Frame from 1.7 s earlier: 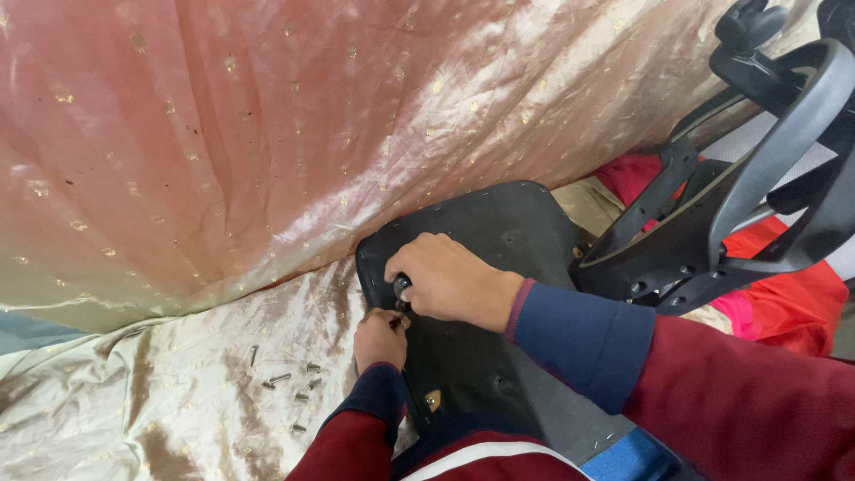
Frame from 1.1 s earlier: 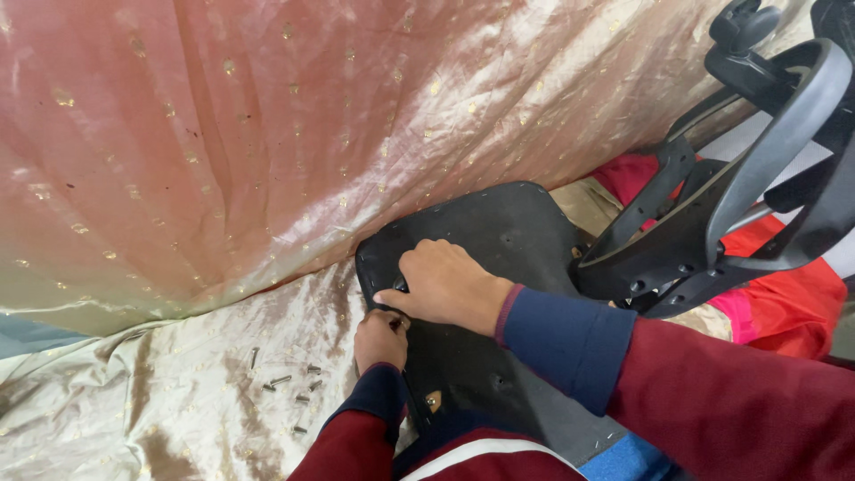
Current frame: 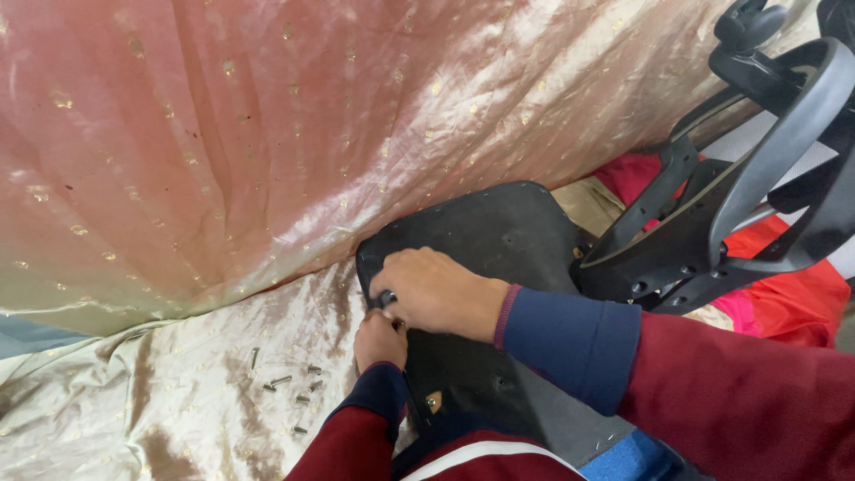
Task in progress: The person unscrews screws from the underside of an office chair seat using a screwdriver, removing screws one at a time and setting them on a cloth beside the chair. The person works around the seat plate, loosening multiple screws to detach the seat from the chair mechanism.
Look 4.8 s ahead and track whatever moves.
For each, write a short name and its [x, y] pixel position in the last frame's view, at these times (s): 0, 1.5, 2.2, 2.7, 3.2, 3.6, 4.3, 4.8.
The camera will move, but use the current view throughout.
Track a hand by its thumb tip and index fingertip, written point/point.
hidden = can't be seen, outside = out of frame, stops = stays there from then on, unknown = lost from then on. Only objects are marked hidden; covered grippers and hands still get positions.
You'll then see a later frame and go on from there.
black-handled screwdriver: [387, 301] [396, 312] [403, 293] [406, 301] [405, 291] [401, 294] [394, 286] [402, 294]
left hand: [402, 324]/[389, 321] [407, 339]/[394, 316] [416, 376]/[391, 313] [417, 389]/[392, 313] [416, 388]/[387, 316] [422, 395]/[387, 323] [421, 401]/[389, 325] [423, 402]/[391, 326]
right hand: [388, 319]/[381, 299] [387, 299]/[404, 284] [409, 295]/[397, 278] [419, 301]/[399, 287] [407, 291]/[404, 274] [412, 299]/[394, 281] [388, 288]/[402, 266] [393, 293]/[383, 262]

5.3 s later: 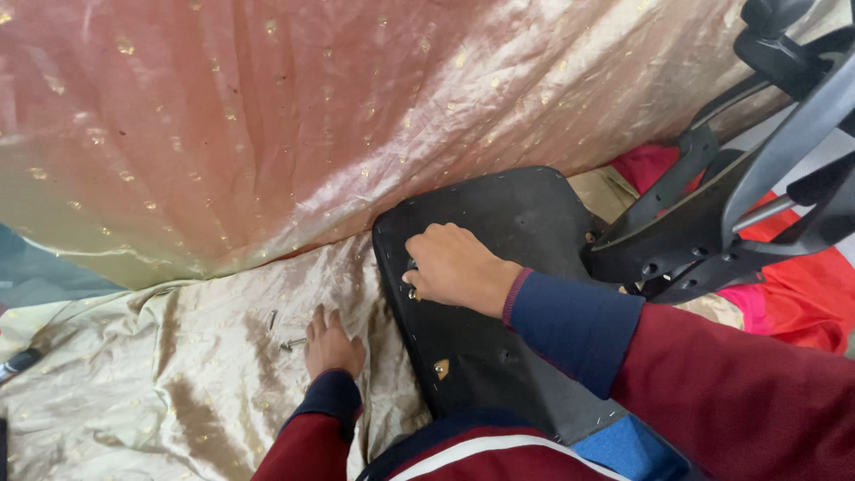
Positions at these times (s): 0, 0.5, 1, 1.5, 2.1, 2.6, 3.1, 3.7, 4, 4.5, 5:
small metal screw: hidden hidden hidden [368, 312] [403, 307] hidden hidden hidden hidden hidden hidden
left hand: [358, 339]/[336, 309] [330, 363]/[330, 351] [330, 361]/[327, 358] [369, 312]/[375, 303] [413, 319]/[409, 303] [415, 320]/[405, 297] [416, 323]/[404, 295] [414, 330]/[401, 297] stops
right hand: [411, 281]/[425, 263] [411, 283]/[420, 267] [411, 282]/[419, 253] [398, 277]/[428, 262] [398, 273]/[421, 263] [392, 272]/[417, 262] [396, 274]/[414, 261] [395, 266]/[419, 254] [414, 278]/[414, 261] [409, 278]/[411, 264] [414, 283]/[414, 264]

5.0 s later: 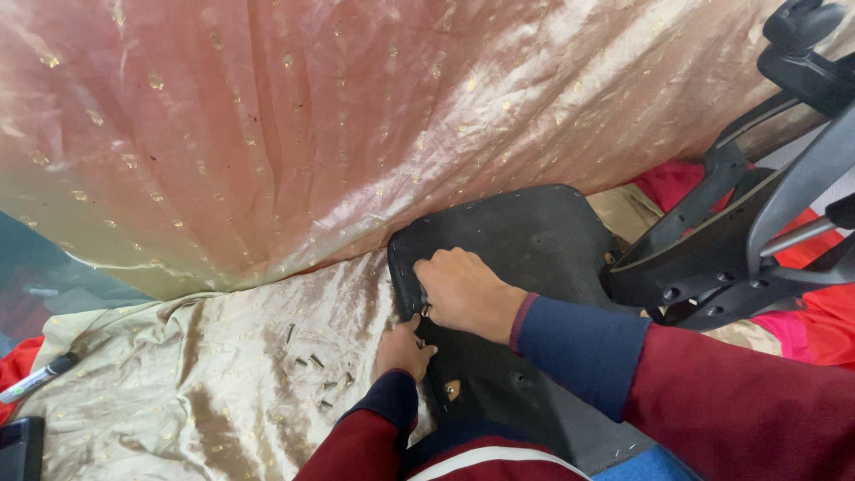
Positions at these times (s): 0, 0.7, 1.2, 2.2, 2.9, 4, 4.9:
black-handled screwdriver: [425, 297] [430, 285] [423, 288] [422, 280] [424, 286] [582, 289] [567, 338]
small metal screw: hidden [410, 346] [402, 351] [401, 354] [395, 354] hidden hidden
left hand: [433, 352]/[419, 314] [432, 342]/[417, 346] [413, 348]/[410, 345] [415, 348]/[406, 349] [404, 347]/[399, 347] [446, 344]/[451, 349] [509, 374]/[502, 370]
right hand: [433, 303]/[433, 284] [429, 292]/[425, 266] [426, 294]/[417, 270] [417, 290]/[423, 264] [431, 294]/[419, 273] [572, 315]/[562, 314] [579, 385]/[576, 379]

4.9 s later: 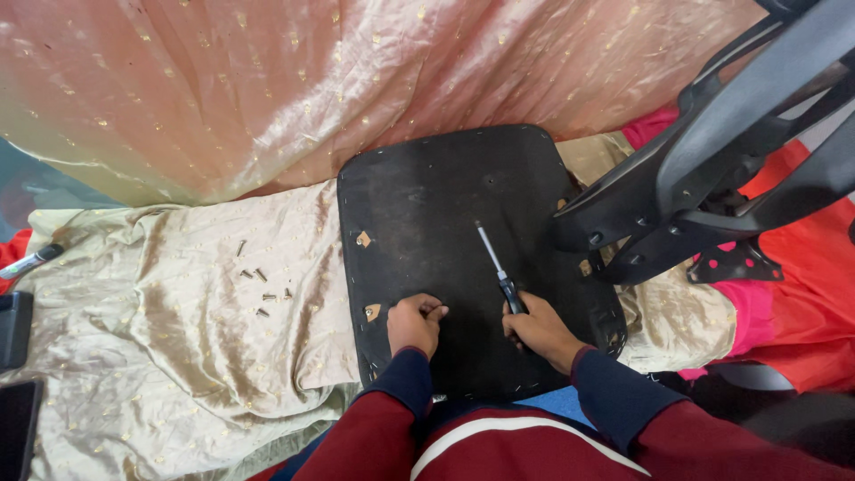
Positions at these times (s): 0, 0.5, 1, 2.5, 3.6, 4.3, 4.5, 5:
black-handled screwdriver: [502, 278] [490, 289] [485, 293] [446, 276] [429, 282] [429, 284] [429, 276] [431, 272]
right hand: [506, 324]/[505, 319] [511, 308]/[509, 284] [504, 305]/[499, 281] [450, 284]/[465, 265] [447, 286]/[424, 267] [444, 294]/[431, 271] [442, 288]/[428, 266] [432, 279]/[427, 253]

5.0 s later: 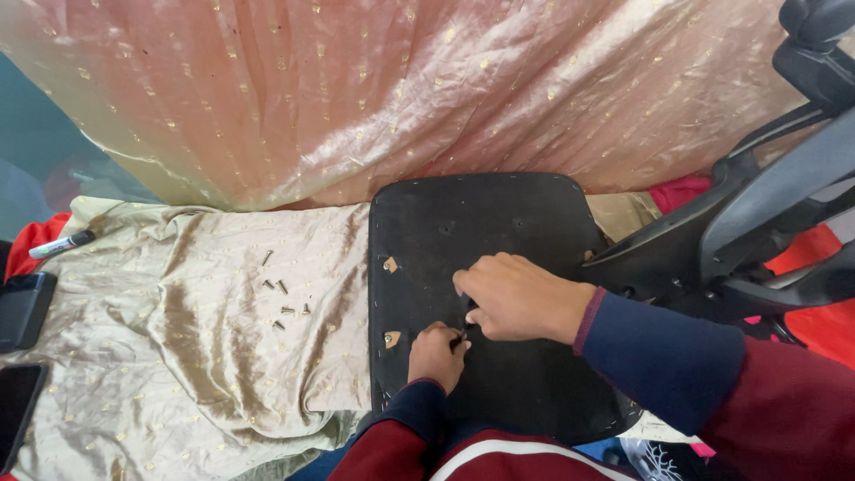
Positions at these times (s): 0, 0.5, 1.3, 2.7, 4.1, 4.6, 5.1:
right hand: [470, 321]/[466, 294] [475, 323]/[454, 302] [465, 318]/[470, 292] [453, 313]/[489, 304] [458, 336]/[486, 314] [463, 331]/[469, 299] [478, 338]/[474, 292]

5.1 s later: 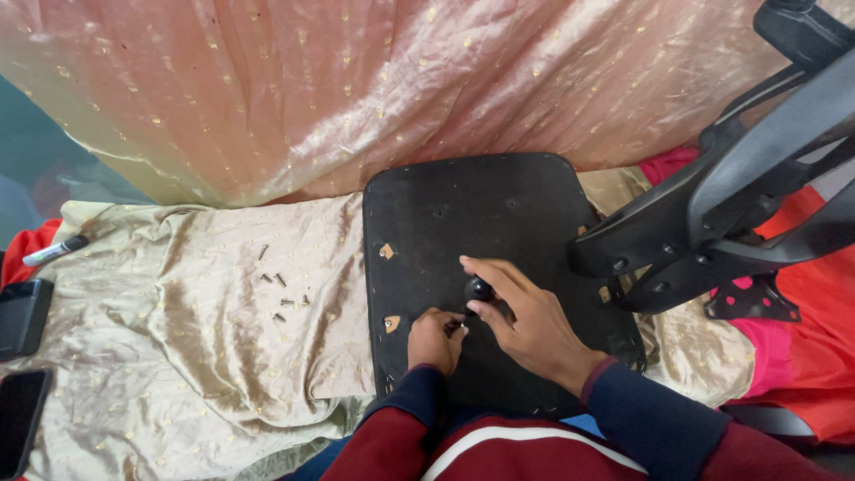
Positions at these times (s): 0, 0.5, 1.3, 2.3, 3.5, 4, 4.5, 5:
left hand: [464, 330]/[462, 318] [467, 338]/[455, 314] [485, 379]/[447, 311] [484, 387]/[447, 314] stops
right hand: [476, 311]/[469, 267] [470, 303]/[455, 277] [455, 303]/[446, 276] [467, 304]/[445, 271] [466, 298]/[444, 268] [451, 294]/[440, 277] [451, 307]/[447, 277] [462, 297]/[445, 268]

